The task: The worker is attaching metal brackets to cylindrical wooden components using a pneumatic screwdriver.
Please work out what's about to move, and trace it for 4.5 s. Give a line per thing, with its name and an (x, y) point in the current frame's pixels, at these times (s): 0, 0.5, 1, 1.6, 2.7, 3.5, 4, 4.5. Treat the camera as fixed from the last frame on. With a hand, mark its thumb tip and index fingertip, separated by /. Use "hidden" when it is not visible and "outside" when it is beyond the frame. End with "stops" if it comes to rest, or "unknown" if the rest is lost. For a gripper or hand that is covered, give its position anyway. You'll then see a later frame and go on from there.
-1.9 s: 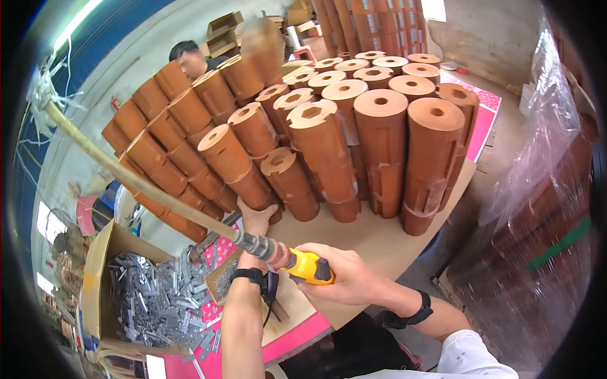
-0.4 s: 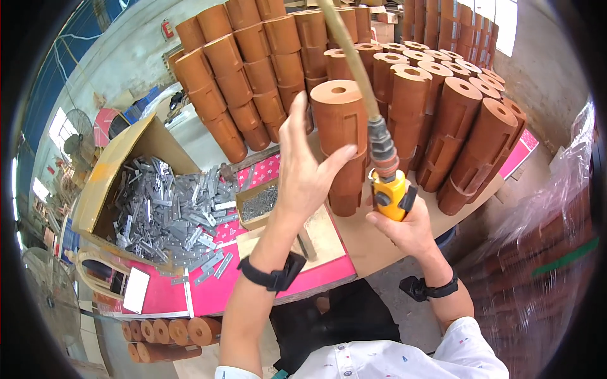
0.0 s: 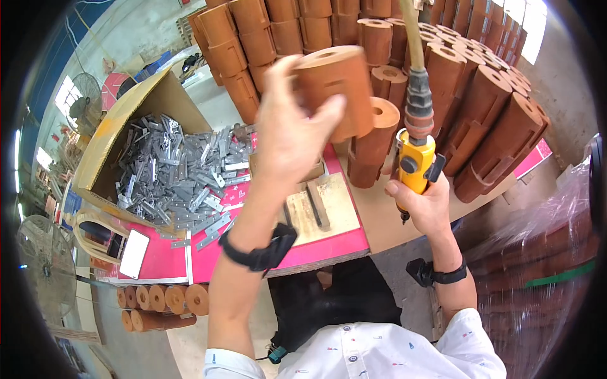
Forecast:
yellow pneumatic screwdriver: (415, 163) (336, 163) (338, 163) (346, 168) (346, 168) (351, 166) (358, 157) (287, 111)
brown wooden cylinder: (337, 93) (297, 207) stops
flat metal bracket: (229, 231) (229, 231) (229, 231) (236, 224) (296, 207) stops
small screw: hidden hidden hidden hidden hidden hidden (275, 158) (283, 201)
left hand: (336, 98)/(298, 62) (289, 197)/(274, 186) (297, 199)/(281, 192) (239, 229)/(235, 223) (304, 230)/(303, 214) (283, 169)/(285, 166) (276, 162)/(279, 153) (286, 206)/(284, 191)
right hand: (386, 186)/(396, 160) (314, 186)/(322, 158) (318, 181)/(323, 164) (323, 191)/(330, 166) (322, 191)/(328, 164) (328, 189)/(336, 164) (330, 182)/(340, 158) (260, 137)/(271, 111)

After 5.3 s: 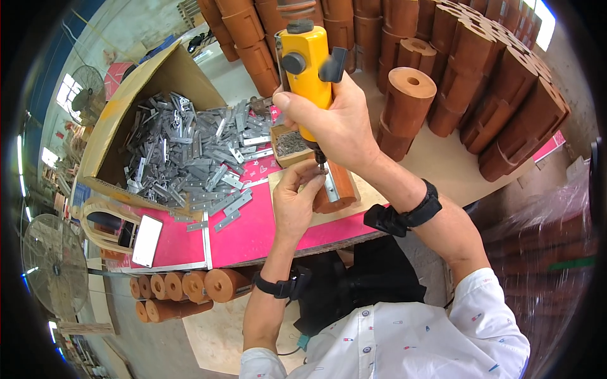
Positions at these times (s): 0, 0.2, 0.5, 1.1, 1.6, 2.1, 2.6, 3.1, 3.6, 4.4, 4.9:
yellow pneumatic screwdriver: (307, 76) (301, 76) (296, 79) (298, 84) (301, 88) (305, 91) (301, 94) (299, 95) (302, 95) (301, 91) (309, 81)
left hand: (321, 177)/(317, 161) (318, 174)/(314, 158) (319, 170)/(315, 156) (320, 172)/(317, 160) (344, 214)/(317, 152) (344, 214)/(313, 155) (334, 200)/(313, 149) (312, 115)/(311, 109) (309, 113)/(307, 105) (289, 126)/(286, 121) (305, 195)/(296, 171)
right hand: (279, 103)/(292, 81) (275, 102)/(289, 78) (272, 106)/(290, 82) (274, 111)/(295, 88) (277, 116)/(297, 90) (282, 125)/(299, 92) (282, 125)/(298, 96) (279, 124)/(296, 93) (282, 122)/(294, 96) (284, 119)/(299, 90) (283, 111)/(299, 82)

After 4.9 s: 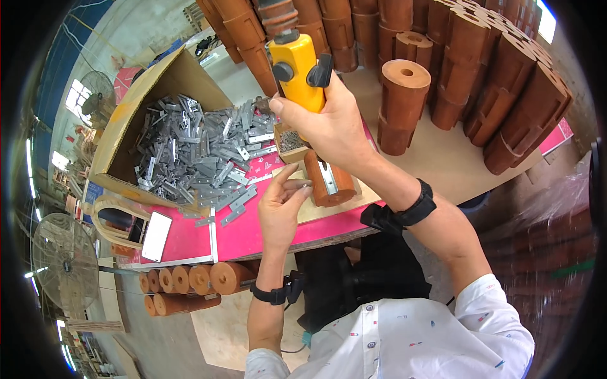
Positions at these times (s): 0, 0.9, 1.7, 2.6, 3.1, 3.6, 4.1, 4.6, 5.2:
yellow pneumatic screwdriver: (299, 78) (297, 88) (296, 88) (292, 90) (294, 92) (300, 94) (300, 101) (308, 103) (357, 94)
small screw: (307, 186) (325, 184) (325, 183) (327, 180) (328, 182) hidden hidden hidden hidden
left hand: (306, 189)/(297, 165) (322, 189)/(313, 167) (325, 189)/(316, 168) (324, 183)/(318, 166) (325, 185)/(320, 169) (330, 198)/(315, 162) (338, 208)/(311, 157) (338, 210)/(310, 156) (354, 197)/(349, 154)
right hand: (274, 106)/(291, 79) (268, 122)/(286, 93) (267, 122)/(287, 90) (270, 125)/(289, 96) (273, 128)/(290, 98) (279, 128)/(296, 97) (276, 139)/(291, 101) (283, 141)/(297, 103) (327, 122)/(337, 95)

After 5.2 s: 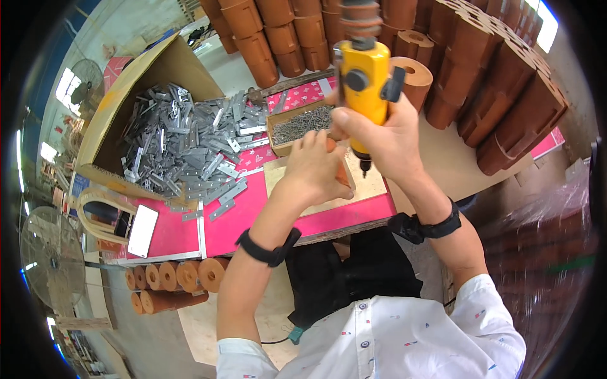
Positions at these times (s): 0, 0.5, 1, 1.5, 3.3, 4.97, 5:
yellow pneumatic screwdriver: (364, 87) (377, 97) (368, 102) (373, 106) (364, 99) (368, 96) (368, 96)
flat metal bracket: (233, 192) (233, 192) (233, 192) (241, 184) (327, 169) stops
left hand: (348, 193)/(344, 149) (324, 199)/(309, 144) (323, 202)/(306, 146) (241, 189)/(239, 180) (334, 192)/(312, 136) (301, 130)/(303, 124) (300, 128)/(302, 122)
right hand: (332, 114)/(342, 88) (349, 120)/(358, 93) (340, 128)/(349, 102) (346, 130)/(353, 105) (340, 125)/(345, 97) (344, 120)/(351, 94) (344, 120)/(351, 94)

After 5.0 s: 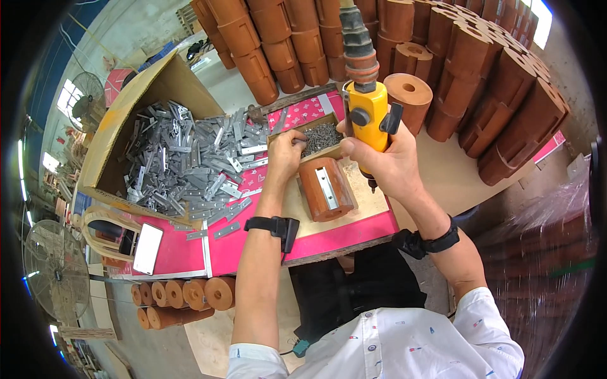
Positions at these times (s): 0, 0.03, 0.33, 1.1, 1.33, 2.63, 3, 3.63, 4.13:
yellow pneumatic screwdriver: (367, 117) (367, 117) (371, 112) (308, 84) (308, 86) (296, 82) (297, 88) (298, 91) (302, 96)
small screw: (303, 141) (302, 141) (295, 139) (326, 186) (326, 186) (319, 175) (320, 175) (320, 177) hidden
left hand: (302, 147)/(304, 141) (301, 146)/(303, 139) (294, 141)/(292, 132) (325, 192)/(317, 169) (325, 192)/(318, 172) (317, 179)/(311, 164) (317, 177)/(312, 162) (318, 180)/(312, 165) (338, 220)/(304, 163)
right hand: (343, 144)/(350, 116) (343, 144)/(350, 116) (345, 140)/(353, 112) (279, 113)/(291, 88) (279, 120)/(293, 90) (271, 112)/(289, 84) (274, 114)/(291, 90) (277, 120)/(298, 98) (279, 125)/(300, 98)

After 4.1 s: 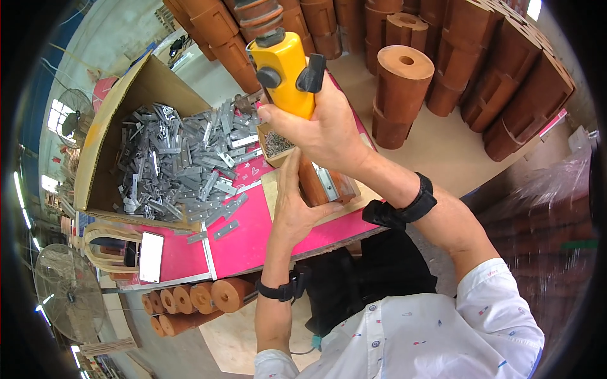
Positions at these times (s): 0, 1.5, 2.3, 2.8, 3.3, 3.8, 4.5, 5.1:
yellow pneumatic screwdriver: (285, 80) (285, 87) (297, 73) (298, 80) (294, 82) (291, 81) (290, 90) (291, 99)
small screw: hidden hidden (303, 187) (325, 186) (326, 184) (325, 181) (325, 183) hidden
left hand: (340, 208)/(299, 151) (303, 119)/(296, 108) (300, 193)/(299, 180) (325, 192)/(315, 171) (325, 191)/(318, 172) (323, 187)/(317, 172) (322, 187)/(317, 174) (332, 213)/(300, 154)
right hand: (262, 115)/(283, 82) (266, 122)/(285, 85) (267, 112)/(286, 77) (263, 128)/(281, 86) (264, 130)/(283, 89) (264, 126)/(283, 84) (265, 133)/(285, 98) (269, 141)/(284, 101)

